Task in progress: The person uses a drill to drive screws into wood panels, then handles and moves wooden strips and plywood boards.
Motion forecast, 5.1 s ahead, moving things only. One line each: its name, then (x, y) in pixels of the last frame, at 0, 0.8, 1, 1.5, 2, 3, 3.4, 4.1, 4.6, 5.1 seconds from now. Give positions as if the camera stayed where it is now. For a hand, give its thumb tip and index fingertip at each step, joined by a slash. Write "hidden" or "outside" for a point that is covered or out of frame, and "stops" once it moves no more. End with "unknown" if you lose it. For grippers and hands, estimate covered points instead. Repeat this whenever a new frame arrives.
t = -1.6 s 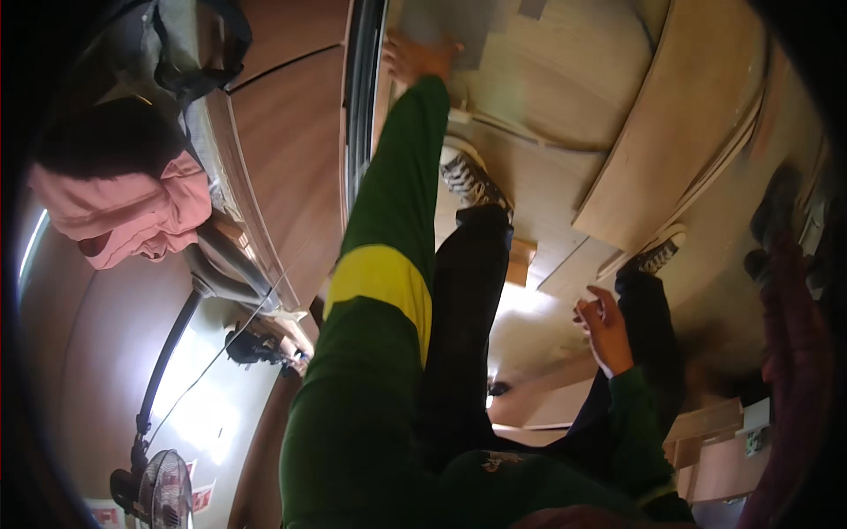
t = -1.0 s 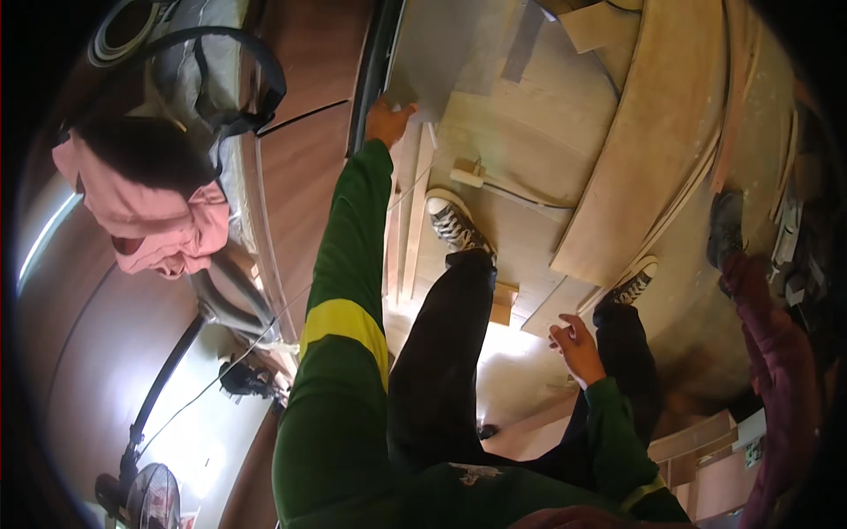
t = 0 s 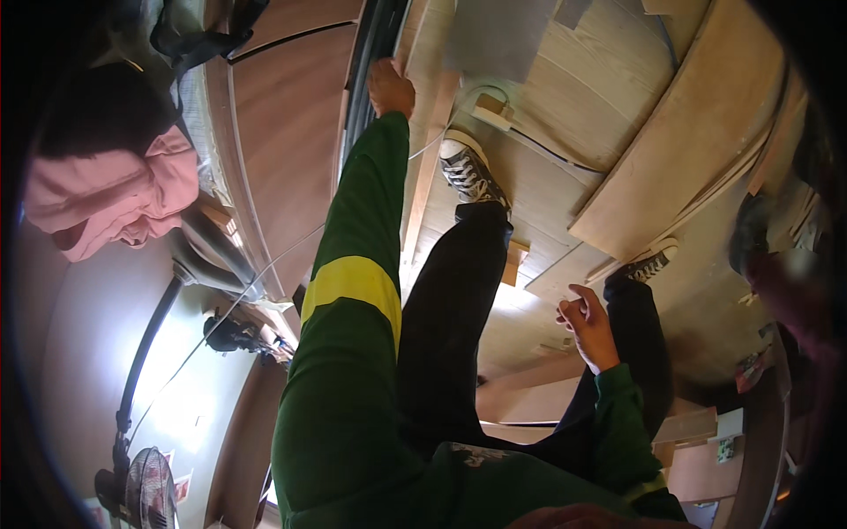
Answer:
bundle of long wooden strips: (413, 60) (413, 60) (413, 60) (413, 60) (444, 114) (450, 97) (440, 60) hidden (130, 470) (239, 392)
left hand: (400, 72)/(393, 60) (405, 87)/(371, 68) (431, 88)/(388, 74) (459, 90)/(397, 63) (430, 86)/(379, 61) (401, 85)/(372, 77) (400, 108)/(366, 80) (372, 173)/(345, 132) (327, 395)/(214, 344) (207, 443)/(197, 425)
right hand: (562, 304)/(568, 290) (552, 308)/(560, 291) (553, 307)/(559, 291) (554, 311)/(560, 294) (553, 312)/(559, 296) (555, 316)/(565, 295) (552, 312)/(560, 295) (375, 89)/(429, 77) (312, 86)/(304, 89) (308, 33)/(309, 40)

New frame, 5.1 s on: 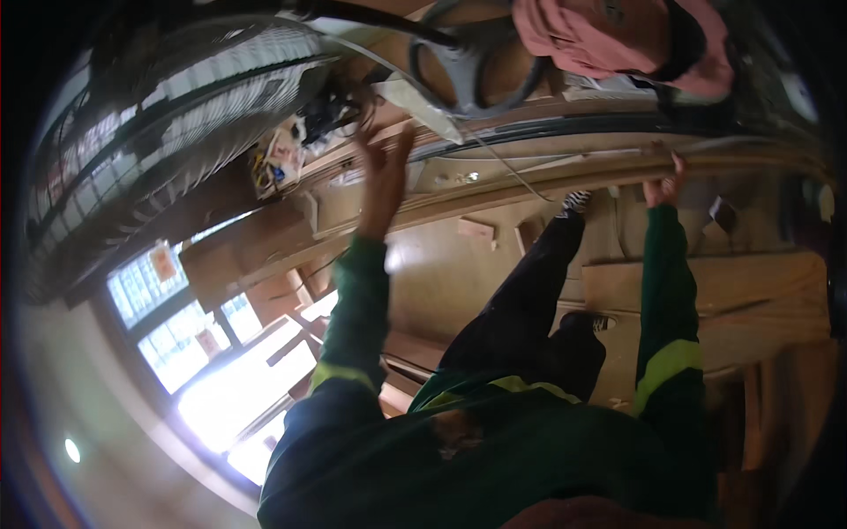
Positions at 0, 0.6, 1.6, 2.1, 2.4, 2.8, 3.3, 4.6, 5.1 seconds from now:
bundle of long wooden strips: (569, 176) (541, 194) (607, 186) (601, 201) (605, 214) (611, 215) (589, 209) (549, 181) (549, 196)
fan power cord: (404, 79) (362, 147) (435, 122) (435, 122) (435, 122) (435, 122) hidden (299, 189) (272, 187)
left hand: (413, 140)/(399, 117) (359, 201)/(367, 199) (344, 253)/(334, 250) (355, 249)/(348, 247) (402, 249)/(403, 229) (446, 233)/(444, 230) (495, 212)/(496, 212) (299, 222)/(299, 214) (271, 217)/(270, 209)
right hand: (677, 157)/(666, 144) (667, 175)/(684, 161) (701, 163)/(694, 162) (708, 176)/(703, 173) (697, 195)/(694, 189) (674, 202)/(670, 194) (623, 206)/(612, 189) (723, 165)/(716, 155) (735, 176)/(725, 161)

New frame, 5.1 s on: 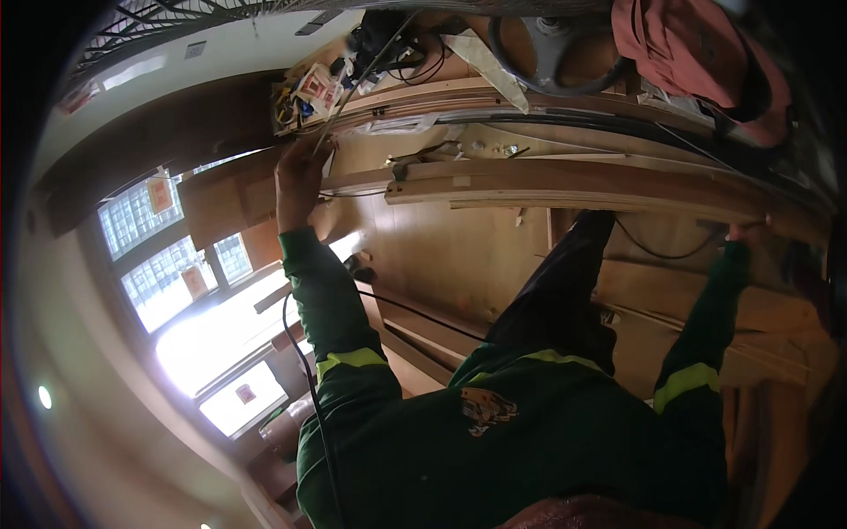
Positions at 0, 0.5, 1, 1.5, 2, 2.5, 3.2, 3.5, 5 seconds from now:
bundle of long wooden strips: (596, 186) (594, 190) (619, 184) (658, 258) (601, 360) (577, 302) outside outside (584, 473)
fan power cord: (337, 112) (309, 113) (407, 94) (540, 94) stops
left hand: (328, 146)/(326, 138) (289, 163)/(288, 161) (310, 204)/(310, 193) (304, 274)/(318, 232) (187, 351)/(181, 330) (377, 317)/(353, 255) outside unknown
right hand: (765, 212)/(759, 197) (779, 227)/(773, 212) (766, 211)/(758, 192) (760, 242)/(755, 235) (753, 310)/(747, 301) (737, 335)/(730, 317) (679, 448)/(712, 510) (715, 473)/(725, 518) outside

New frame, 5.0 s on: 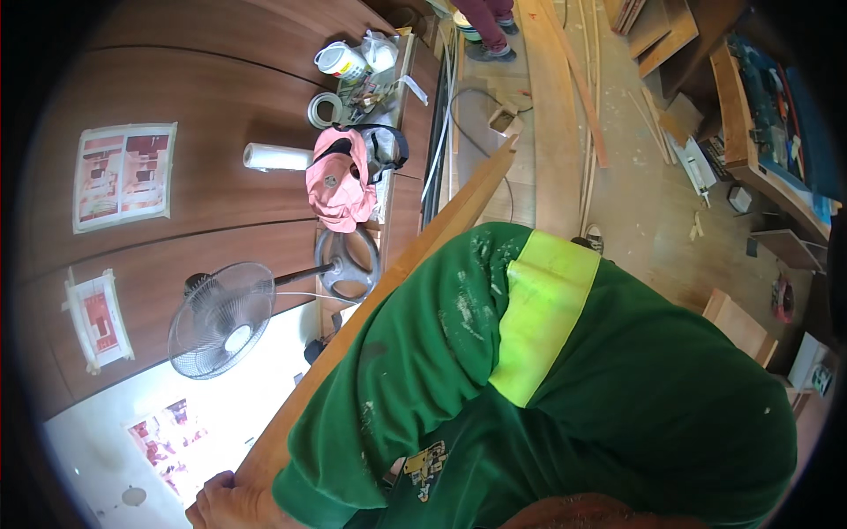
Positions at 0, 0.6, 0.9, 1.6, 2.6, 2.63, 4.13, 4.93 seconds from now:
bundle of long wooden strips: (397, 271) (358, 304) (382, 312) (336, 301) (346, 351) (346, 355) (534, 262) (538, 258)
left hand: (188, 518)/(168, 505) outside/(159, 504) outside/(177, 522) (173, 504)/(149, 469) (250, 502)/(237, 497) (253, 500)/(241, 501) (412, 392)/(418, 391) (393, 392)/(397, 388)
right hand: outside/(218, 511) (317, 384)/(287, 365) (347, 407)/(307, 394) (362, 306)/(301, 290) (374, 350)/(371, 341) (370, 354)/(367, 345) (463, 150)/(461, 150) (468, 173)/(461, 174)

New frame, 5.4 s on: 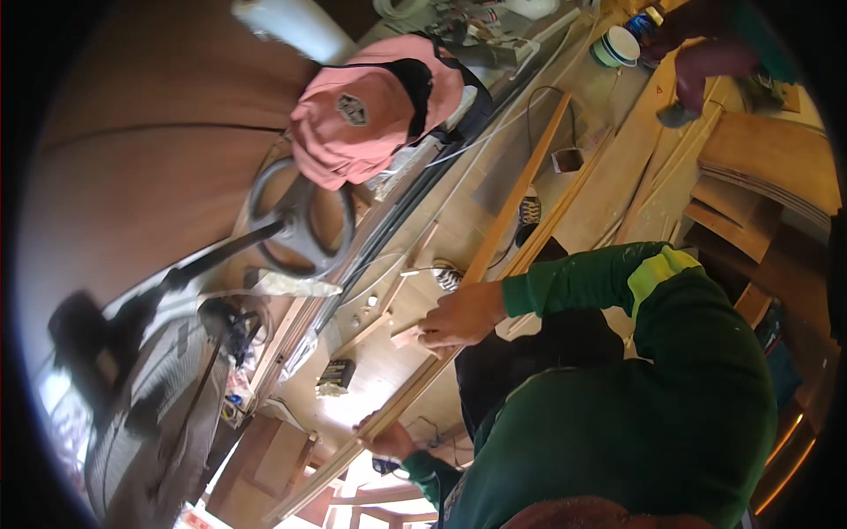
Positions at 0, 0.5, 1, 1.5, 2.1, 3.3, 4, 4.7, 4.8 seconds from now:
bundle of long wooden strips: (430, 370) (336, 439) (315, 467) outside (330, 418) (395, 478) outside hidden hidden
shorter wooden strip: (503, 218) (352, 510) outside hidden hidden hidden hidden hidden hidden
left hand: (359, 440)/(355, 427) (356, 422)/(352, 397) (371, 460)/(343, 410) (373, 420)/(349, 401) (352, 423)/(342, 403) outside unknown
right hand: (447, 352)/(438, 338) (309, 511)/(289, 500) outside outside (449, 344)/(421, 313) (435, 414)/(413, 408) (537, 502)/(582, 514) unknown

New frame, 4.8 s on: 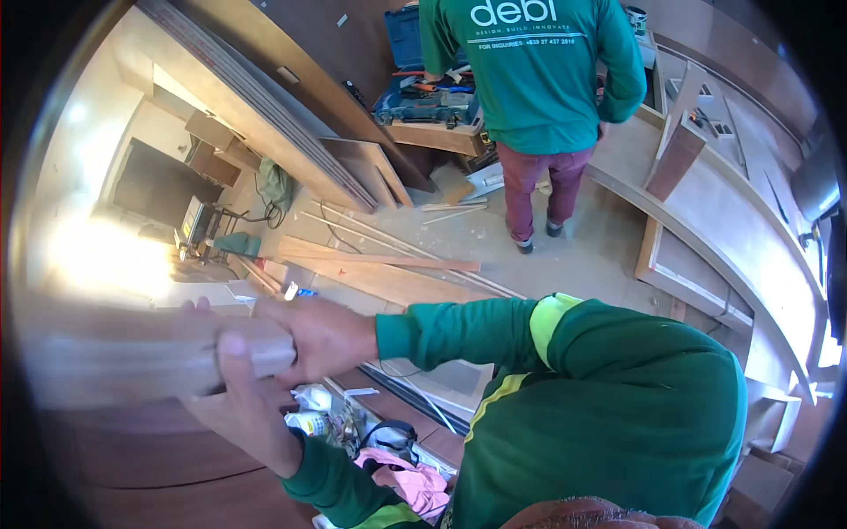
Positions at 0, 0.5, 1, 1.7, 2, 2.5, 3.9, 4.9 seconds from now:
bundle of long wooden strips: (258, 350) (304, 268) (270, 267) (277, 247) (278, 255) (352, 295) (372, 299) (384, 159)
left hand: (222, 330)/(188, 309) outside outside outside outside (415, 339)/(329, 313) (412, 299)/(373, 302) (416, 178)/(384, 169)
right hand: (286, 379)/(260, 328) (286, 289)/(279, 269) (258, 286)/(256, 269) (263, 273)/(258, 245) (282, 303)/(273, 279) (325, 342)/(314, 326) (320, 317)/(300, 285) (396, 72)/(367, 33)

